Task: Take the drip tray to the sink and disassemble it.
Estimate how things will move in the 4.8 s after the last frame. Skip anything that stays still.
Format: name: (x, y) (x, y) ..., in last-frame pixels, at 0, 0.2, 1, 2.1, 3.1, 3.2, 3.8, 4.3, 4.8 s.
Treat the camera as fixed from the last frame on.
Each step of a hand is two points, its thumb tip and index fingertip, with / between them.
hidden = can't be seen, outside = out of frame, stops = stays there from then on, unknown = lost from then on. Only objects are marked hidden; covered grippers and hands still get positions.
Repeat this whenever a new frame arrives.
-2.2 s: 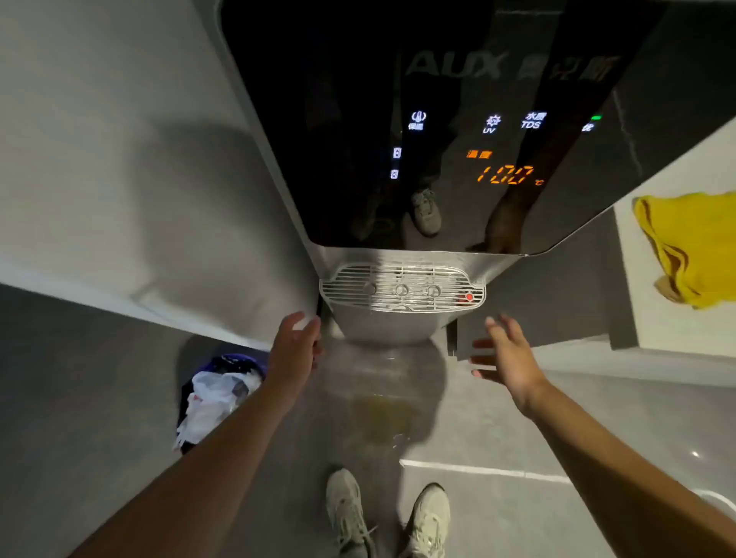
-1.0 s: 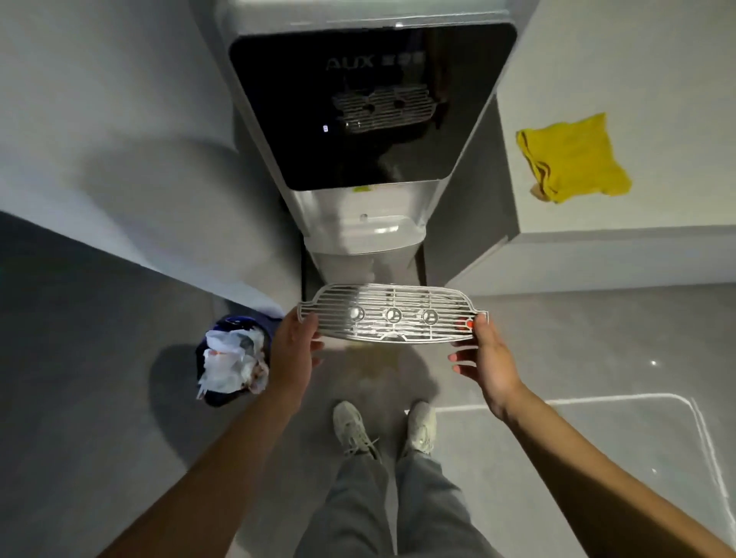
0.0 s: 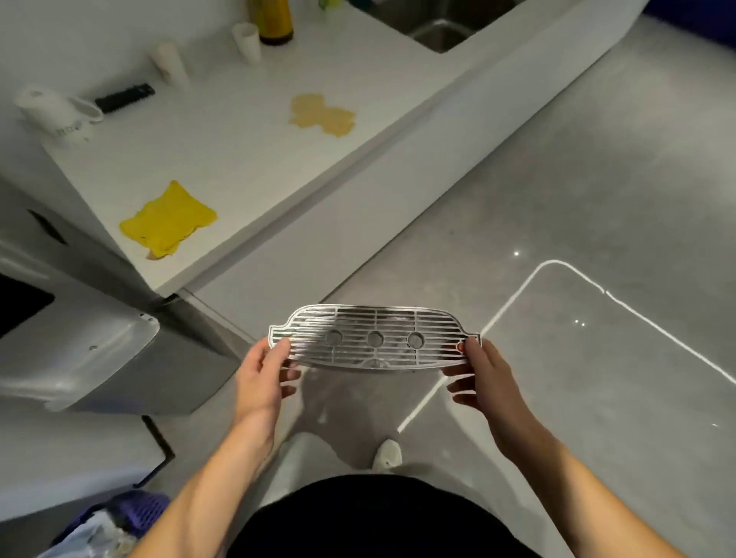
slotted drip tray grid with red float: (375, 337) (442, 303) (577, 162) (575, 8) outside outside outside outside outside
gray drip tray base: (375, 344) (443, 308) (579, 161) (578, 3) outside outside outside outside outside
left hand: (286, 343)/(290, 347) (361, 294)/(363, 300) (514, 139)/(513, 141) (525, 9)/(526, 10) outside outside outside outside outside
right hand: (469, 339)/(451, 353) (536, 316)/(513, 326) (658, 179)/(632, 187) outside/(620, 4) outside outside outside outside outside

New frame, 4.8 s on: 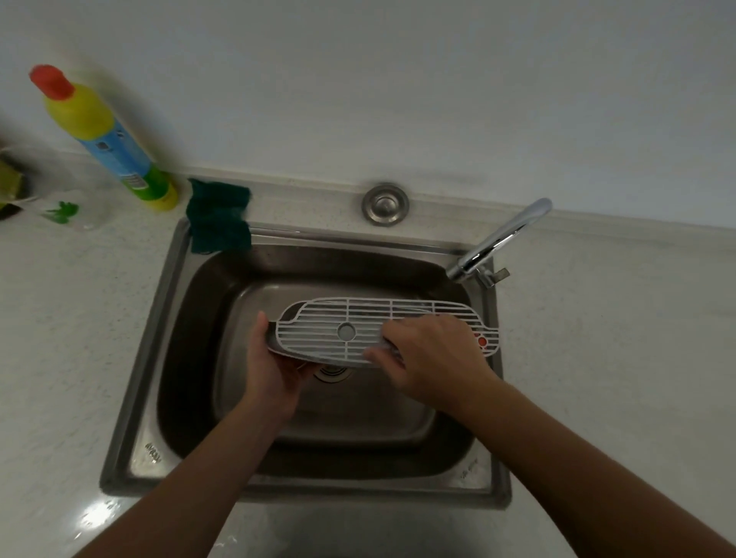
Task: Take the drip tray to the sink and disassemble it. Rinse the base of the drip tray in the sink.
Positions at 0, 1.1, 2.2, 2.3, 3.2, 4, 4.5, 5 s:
slotted drip tray grid with red float: (385, 330) (554, 383) stops
gray drip tray base: (370, 342) (363, 372) (318, 328) (326, 325) (366, 322) (418, 314) (394, 324) (376, 317)
left hand: (266, 314)/(308, 315) (255, 362)/(278, 353) (284, 300)/(276, 294) (310, 315)/(291, 288) (260, 305)/(283, 309) (319, 291)/(344, 299) (297, 288)/(310, 308) (279, 313)/(288, 305)
right hand: (366, 348)/(388, 347) (528, 382)/(546, 392) (443, 390)/(445, 400) (443, 393)/(444, 401) (501, 265)/(504, 277) (528, 296)/(502, 332) (496, 328)/(473, 349) (465, 310)/(459, 308)

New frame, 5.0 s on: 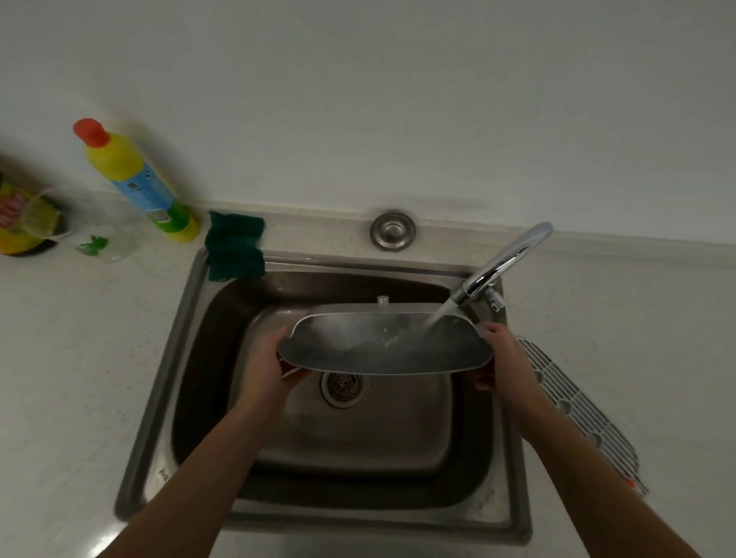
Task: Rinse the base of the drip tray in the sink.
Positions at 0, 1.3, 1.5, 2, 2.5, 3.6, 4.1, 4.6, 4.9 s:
slotted drip tray grid with red float: (576, 407) (576, 407) (576, 407) (576, 407) (576, 407) (576, 407) (576, 407) (576, 436) (567, 457)
gray drip tray base: (385, 341) (366, 340) (388, 342) (407, 354) (375, 345) (331, 330) (313, 365) (314, 389) (299, 386)
left hand: (291, 338)/(300, 329) (271, 349)/(267, 327) (298, 365)/(302, 344) (315, 318)/(318, 303) (314, 389)/(288, 331) (342, 348)/(321, 280) (322, 378)/(299, 319) (315, 412)/(291, 363) (283, 431)/(250, 382)
right hand: (475, 333)/(468, 331) (456, 338)/(450, 327) (482, 311)/(477, 308) (470, 381)/(494, 349) (422, 365)/(442, 301) (462, 332)/(464, 315) (483, 306)/(488, 298) (506, 368)/(521, 339) (501, 369)/(505, 354)

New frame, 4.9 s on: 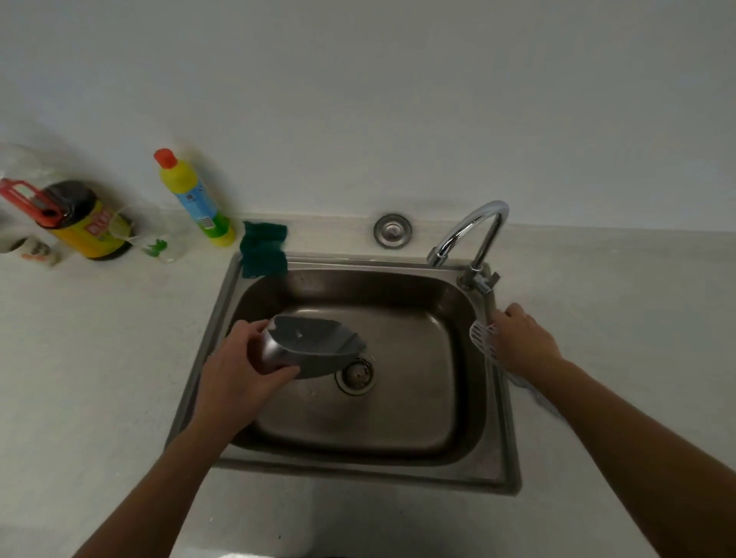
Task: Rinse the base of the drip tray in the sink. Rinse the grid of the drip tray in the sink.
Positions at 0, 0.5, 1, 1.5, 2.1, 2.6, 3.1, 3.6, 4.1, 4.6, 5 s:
slotted drip tray grid with red float: (514, 368) (206, 343) (125, 355) (157, 357) (341, 269) (370, 251) (366, 223) (331, 247) (330, 232) (373, 228) (373, 232)
gray drip tray base: (312, 346) (174, 329) (175, 324) (167, 325) stops
left hand: (297, 374)/(272, 331) (157, 369)/(101, 359) (149, 378)/(116, 382) (189, 355)/(168, 345) (318, 307)/(321, 297) (326, 299)/(329, 290) (318, 298)/(323, 289) (279, 317)/(288, 311) (285, 317)/(299, 315) (338, 298)/(345, 290) (343, 313)/(349, 302)
right hand: (488, 339)/(491, 327) (397, 314)/(398, 298) (373, 358)/(370, 347) (395, 358)/(389, 347) (467, 316)/(493, 294) (484, 288)/(482, 286) (459, 310)/(448, 318) (430, 297)/(421, 308) (442, 296)/(434, 303) (491, 346)/(481, 329) (499, 341)/(486, 327)

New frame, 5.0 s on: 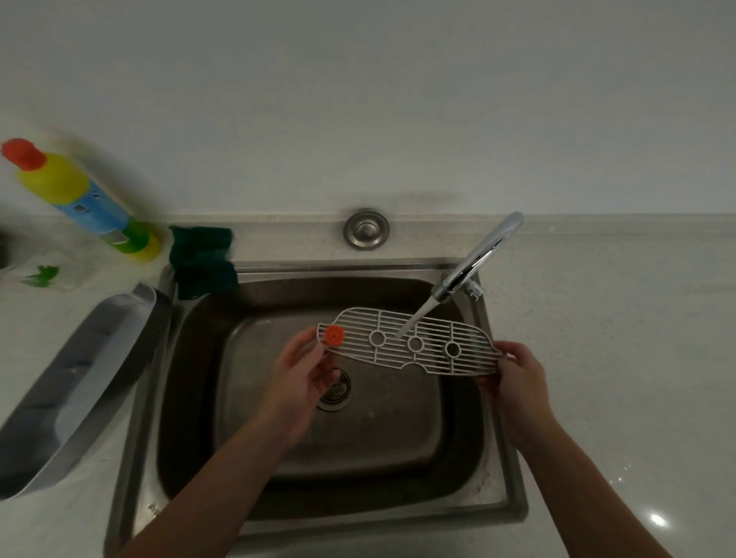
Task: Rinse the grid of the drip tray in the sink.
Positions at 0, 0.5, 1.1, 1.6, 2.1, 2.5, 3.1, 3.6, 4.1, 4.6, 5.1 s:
slotted drip tray grid with red float: (412, 343) (340, 341) (350, 345) (357, 344) (369, 332) (392, 341) (391, 341) (320, 353) (311, 358) (319, 399) (286, 444)
left hand: (322, 348)/(327, 331) (313, 354)/(315, 343) (330, 380)/(339, 338) (286, 335)/(286, 316) (279, 333)/(294, 321) (314, 352)/(322, 352) (308, 342)/(318, 338) (234, 373)/(247, 365) (244, 363)/(248, 357) (242, 433)/(247, 433) (243, 437)/(249, 439)
right hand: (501, 362)/(487, 347) (434, 353)/(421, 338) (382, 310)/(368, 340) (413, 342)/(400, 323) (454, 317)/(447, 311) (490, 331)/(480, 317) (481, 342)/(474, 335) (423, 336)/(412, 328) (466, 304)/(461, 301) (434, 391)/(429, 383) (428, 421)/(422, 417)

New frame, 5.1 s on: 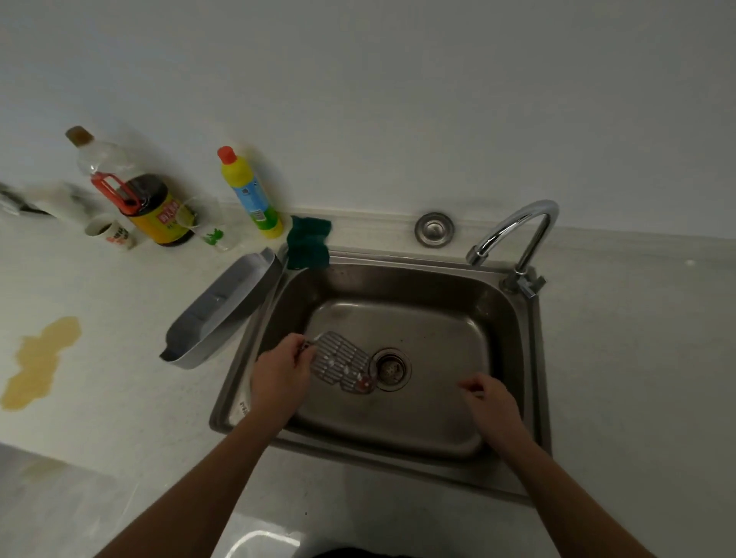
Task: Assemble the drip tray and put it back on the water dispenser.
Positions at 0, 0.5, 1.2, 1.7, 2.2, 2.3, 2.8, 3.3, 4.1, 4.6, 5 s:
slotted drip tray grid with red float: (339, 361) (313, 353) (237, 315) (226, 313) (205, 327) (207, 327) (201, 326) (199, 325) (197, 325) (206, 327) (190, 337)
gray drip tray base: (223, 307) (223, 307) (223, 307) (214, 309) (196, 330) (198, 329) (209, 332) (205, 332) (205, 332) (221, 334) (206, 345)
left hand: (311, 347)/(315, 348) (265, 345)/(269, 347) (141, 323)/(156, 322) (165, 351)/(160, 317) (146, 355)/(143, 322) (145, 354)/(143, 321) (152, 361)/(146, 325) (149, 360)/(144, 324) (152, 363)/(144, 323) (129, 344)/(140, 346) (111, 352)/(124, 348)
right hand: (462, 392)/(458, 387) (377, 373)/(397, 335) (249, 339)/(271, 291) (239, 329)/(251, 285) (217, 338)/(227, 299) (221, 339)/(227, 297) (214, 335)/(221, 294) (190, 332)/(211, 335) (182, 331)/(207, 335) (250, 300)/(267, 303) (251, 316)/(254, 323)

